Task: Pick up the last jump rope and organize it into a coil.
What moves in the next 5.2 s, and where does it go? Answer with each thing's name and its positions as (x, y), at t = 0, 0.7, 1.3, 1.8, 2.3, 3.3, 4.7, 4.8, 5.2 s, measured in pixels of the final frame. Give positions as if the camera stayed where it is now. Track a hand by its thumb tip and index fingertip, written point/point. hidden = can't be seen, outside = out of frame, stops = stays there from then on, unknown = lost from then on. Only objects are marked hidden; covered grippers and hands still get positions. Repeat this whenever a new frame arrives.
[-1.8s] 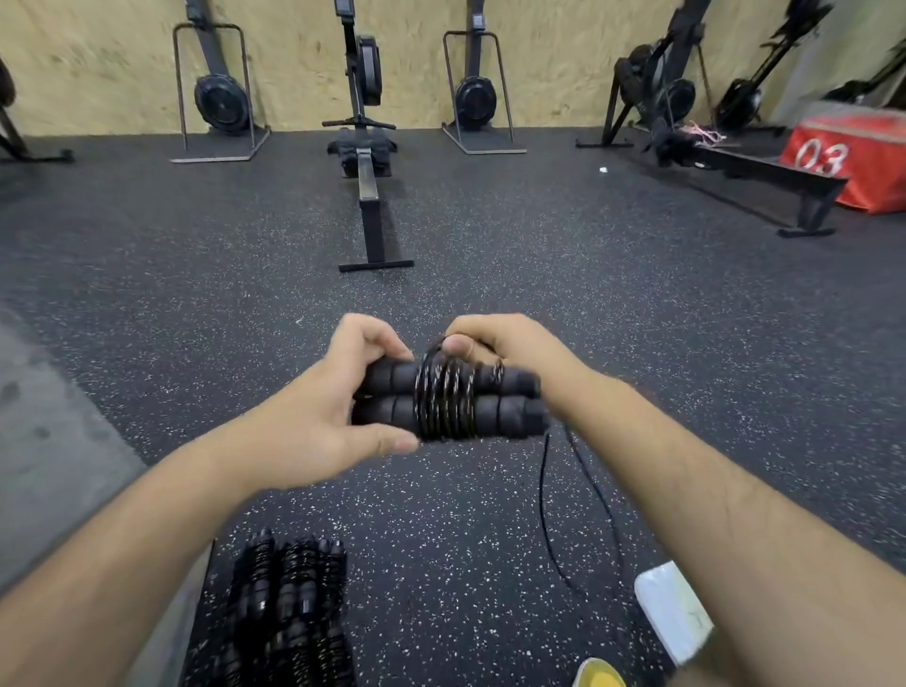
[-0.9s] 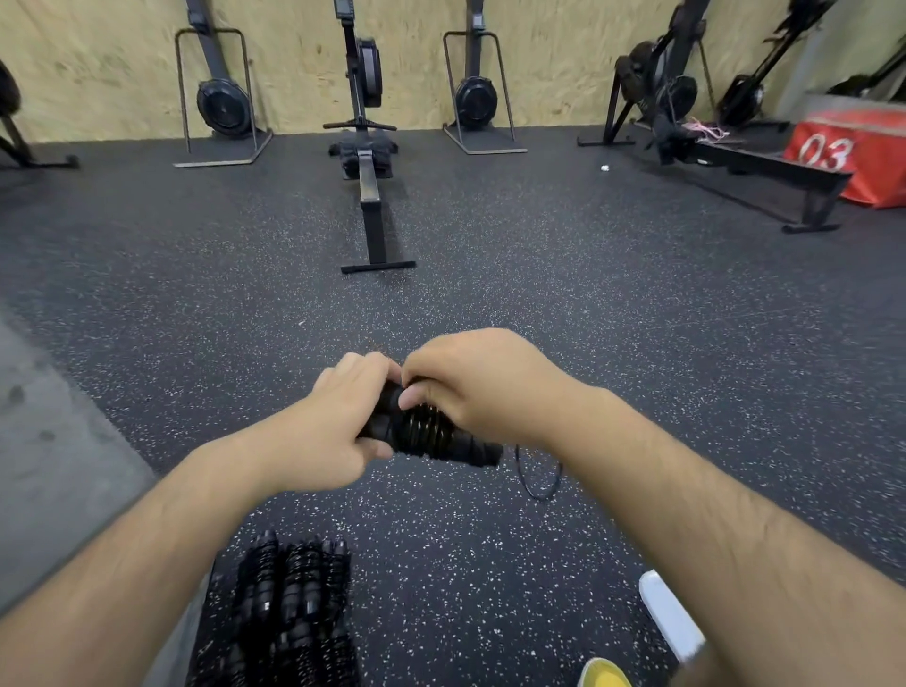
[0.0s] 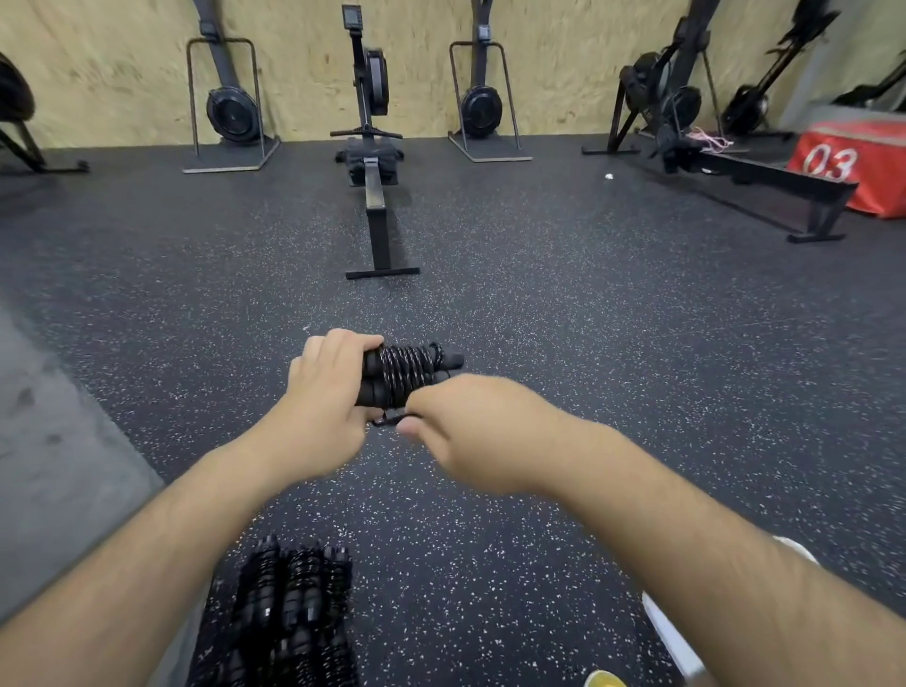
black jump rope: (401, 375) (448, 358) (369, 324) (380, 323) (379, 316) (392, 320) (312, 333) (292, 341) (243, 434)
left hand: (367, 402)/(375, 338) (460, 419)/(421, 318) (366, 317)/(380, 334) (371, 314)/(356, 281) (359, 305)/(384, 284) (386, 369)/(403, 283) (333, 338)/(317, 298) (320, 349)/(299, 304) (279, 455)/(257, 414)
right hand: (400, 417)/(426, 432) (466, 361)/(459, 374) (412, 372)/(397, 333) (403, 366)/(404, 297) (399, 352)/(398, 311) (405, 355)/(396, 351) (363, 358)/(348, 351) (352, 364)/(335, 355) (271, 435)/(274, 422)

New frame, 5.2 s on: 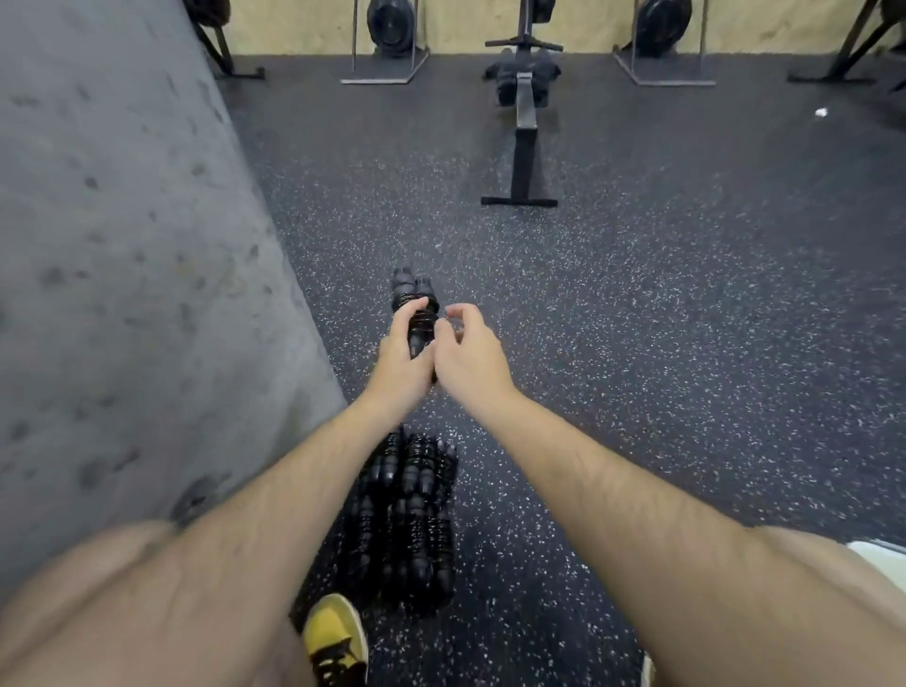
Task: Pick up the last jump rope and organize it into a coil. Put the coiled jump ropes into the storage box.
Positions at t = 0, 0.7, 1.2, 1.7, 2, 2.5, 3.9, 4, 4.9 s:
white plastic storage box: (881, 564) (881, 564) (881, 564) (881, 564) (881, 564) outside (531, 550) stops
black jump rope: (416, 314) (377, 524) (381, 534) (382, 522) stops
black jump rope: (412, 545) (412, 545) (412, 545) (412, 545) (412, 545) hidden (418, 537) (420, 536) (467, 487)
left hand: (443, 340)/(428, 300) (380, 533)/(370, 510) (382, 526)/(370, 522) (565, 502)/(564, 501) (785, 574)/(777, 572) outside/(859, 669) (428, 537)/(420, 517) (425, 545)/(416, 512) (483, 507)/(445, 471)
right hand: (442, 320)/(442, 310) (384, 516)/(389, 522) (398, 528)/(396, 521) (573, 510)/(569, 509) (795, 581)/(791, 570) outside/(860, 686) (436, 534)/(430, 516) (434, 537)/(429, 517) (475, 520)/(488, 470)

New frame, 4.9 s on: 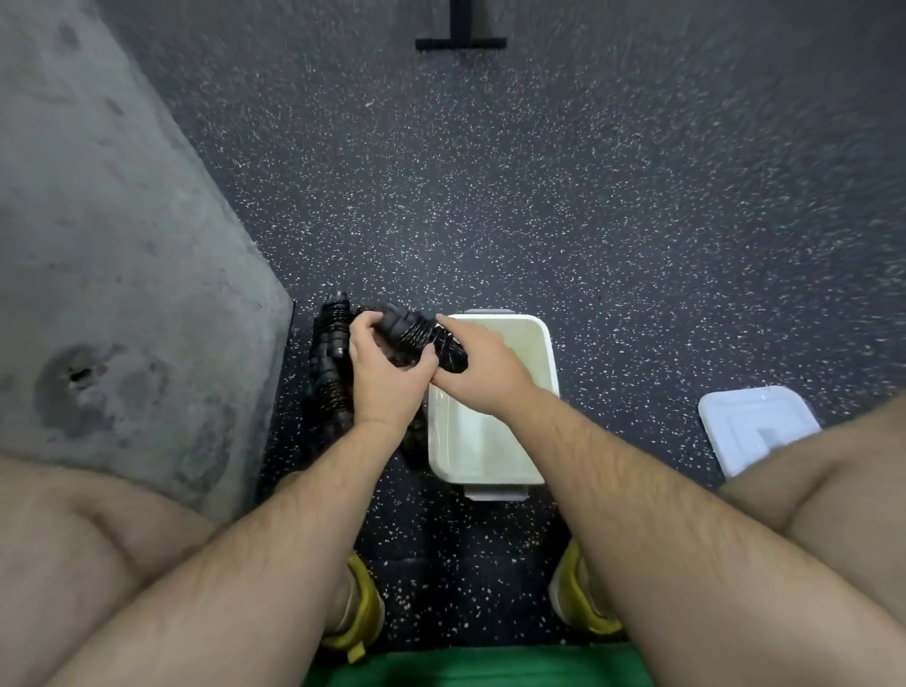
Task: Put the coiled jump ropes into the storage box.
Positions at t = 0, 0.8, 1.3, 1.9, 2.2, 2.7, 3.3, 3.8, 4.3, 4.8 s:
black jump rope: (331, 392) (331, 392) (331, 392) (335, 396) (357, 387) (462, 360) (484, 404) (485, 398) stops
black jump rope: (419, 337) (484, 376) (485, 367) stops
left hand: (435, 347)/(388, 315) (434, 389)/(430, 358) (423, 368)/(413, 346) (363, 402)/(348, 395) (347, 413)/(346, 364) (443, 385)/(451, 354) (441, 396)/(438, 358) (441, 400)/(441, 367) (389, 356)/(379, 339) (360, 356)/(364, 347)
right hand: (429, 362)/(439, 314) (494, 387)/(483, 357) (460, 353)/(459, 344) (367, 395)/(359, 385) (392, 377)/(368, 339) (465, 388)/(465, 340) (484, 426)/(475, 382) (484, 421)/(476, 393) (408, 341)/(408, 330) (405, 366)/(395, 351)

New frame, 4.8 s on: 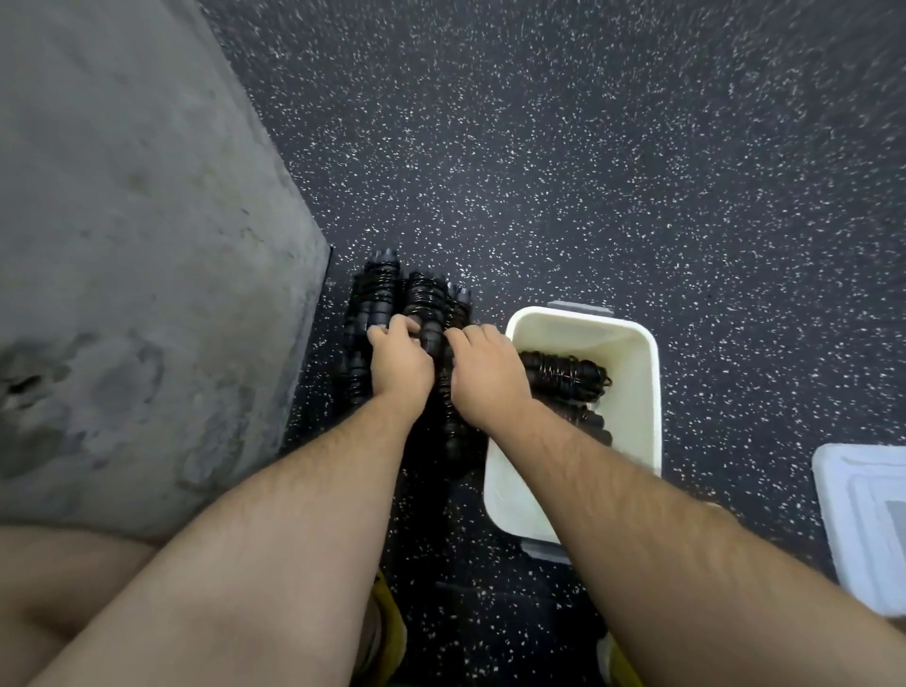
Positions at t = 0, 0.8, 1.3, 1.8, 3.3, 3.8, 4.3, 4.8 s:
black jump rope: (423, 314) (562, 430) (548, 468) (551, 463) hidden (552, 467) stops
black jump rope: (358, 402) (358, 402) (358, 402) (358, 402) (397, 391) (560, 367) (562, 364) (570, 360)
left hand: (408, 343)/(414, 331) (531, 401)/(526, 354) (515, 425)/(522, 386) (509, 434)/(517, 391) (395, 411)/(360, 348) (514, 407)/(495, 326) (511, 407)/(510, 347) (465, 332)/(453, 306)
right hand: (464, 368)/(453, 345) (548, 456)/(558, 392) (531, 493)/(529, 436) (556, 472)/(539, 449) (425, 395)/(406, 336) (552, 399)/(564, 330) (564, 386)/(557, 335) (520, 321)/(518, 286)

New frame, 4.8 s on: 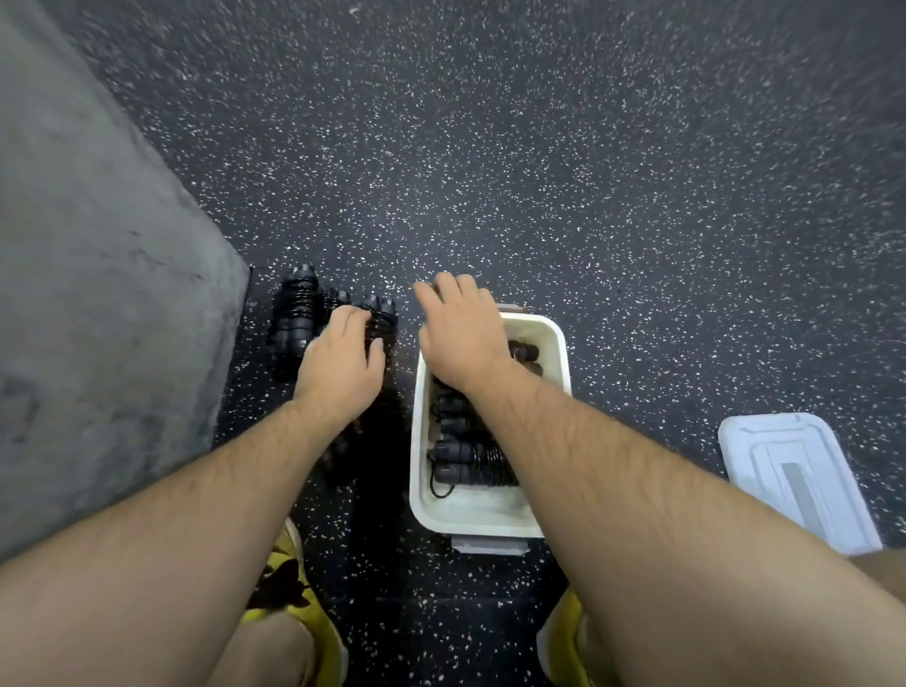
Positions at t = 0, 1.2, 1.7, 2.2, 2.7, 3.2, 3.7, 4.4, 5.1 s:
black jump rope: (294, 313) (481, 370) (479, 409) (491, 407) stops
black jump rope: (322, 412) (322, 412) (322, 412) (322, 412) (320, 417) (325, 388) (502, 457) (481, 459) (480, 457)
left hand: (378, 340)/(366, 316) (456, 399)/(457, 329) (447, 434)/(454, 377) (416, 400)/(413, 380) (357, 430)/(302, 388) (341, 425)/(288, 383) (496, 507)/(499, 435) (469, 481)/(479, 438) (465, 468)/(482, 438)
right hand: (430, 325)/(426, 292) (487, 410)/(493, 349) (475, 437)/(478, 397) (474, 415)/(483, 380) (365, 420)/(362, 392) (394, 410)/(367, 366) (518, 499)/(520, 436) (510, 486)/(506, 443) (497, 481)/(504, 440)

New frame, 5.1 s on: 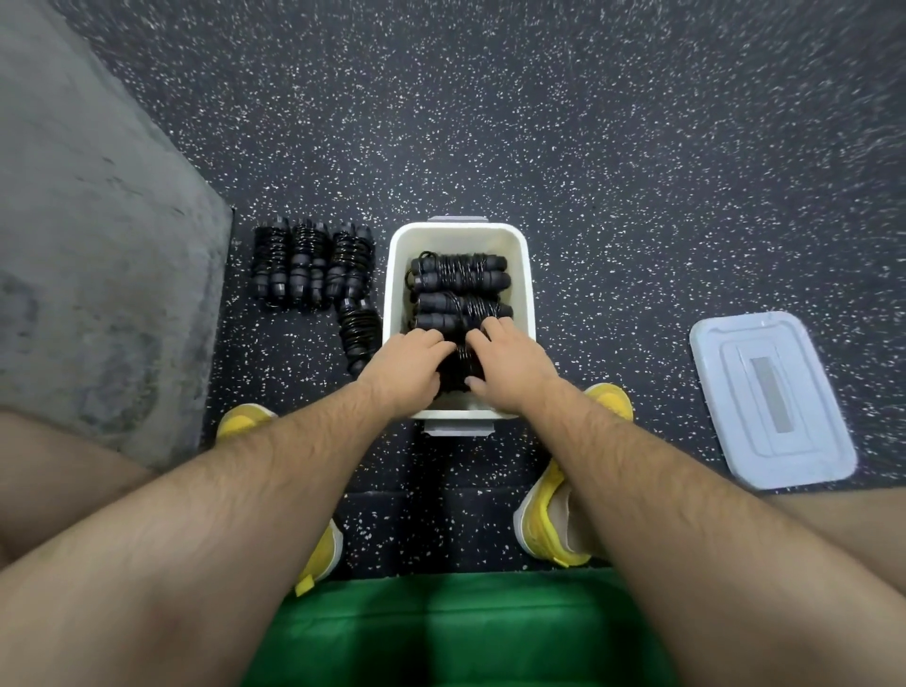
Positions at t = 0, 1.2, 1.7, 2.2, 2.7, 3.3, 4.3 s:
black jump rope: (360, 334) (357, 298) (468, 351) (460, 378) (462, 376) (462, 378) (460, 413)
left hand: (436, 367)/(453, 342) (362, 321)/(344, 268) (444, 308)/(451, 327) (464, 337)/(454, 343) (454, 368)/(462, 346) (453, 388)/(463, 351) (351, 274)/(345, 265)
right hand: (466, 377)/(472, 341) (376, 330)/(356, 261) (490, 378)/(488, 323) (459, 401)/(461, 348) (461, 387)/(462, 359) (466, 403)/(462, 369) (354, 270)/(354, 262)

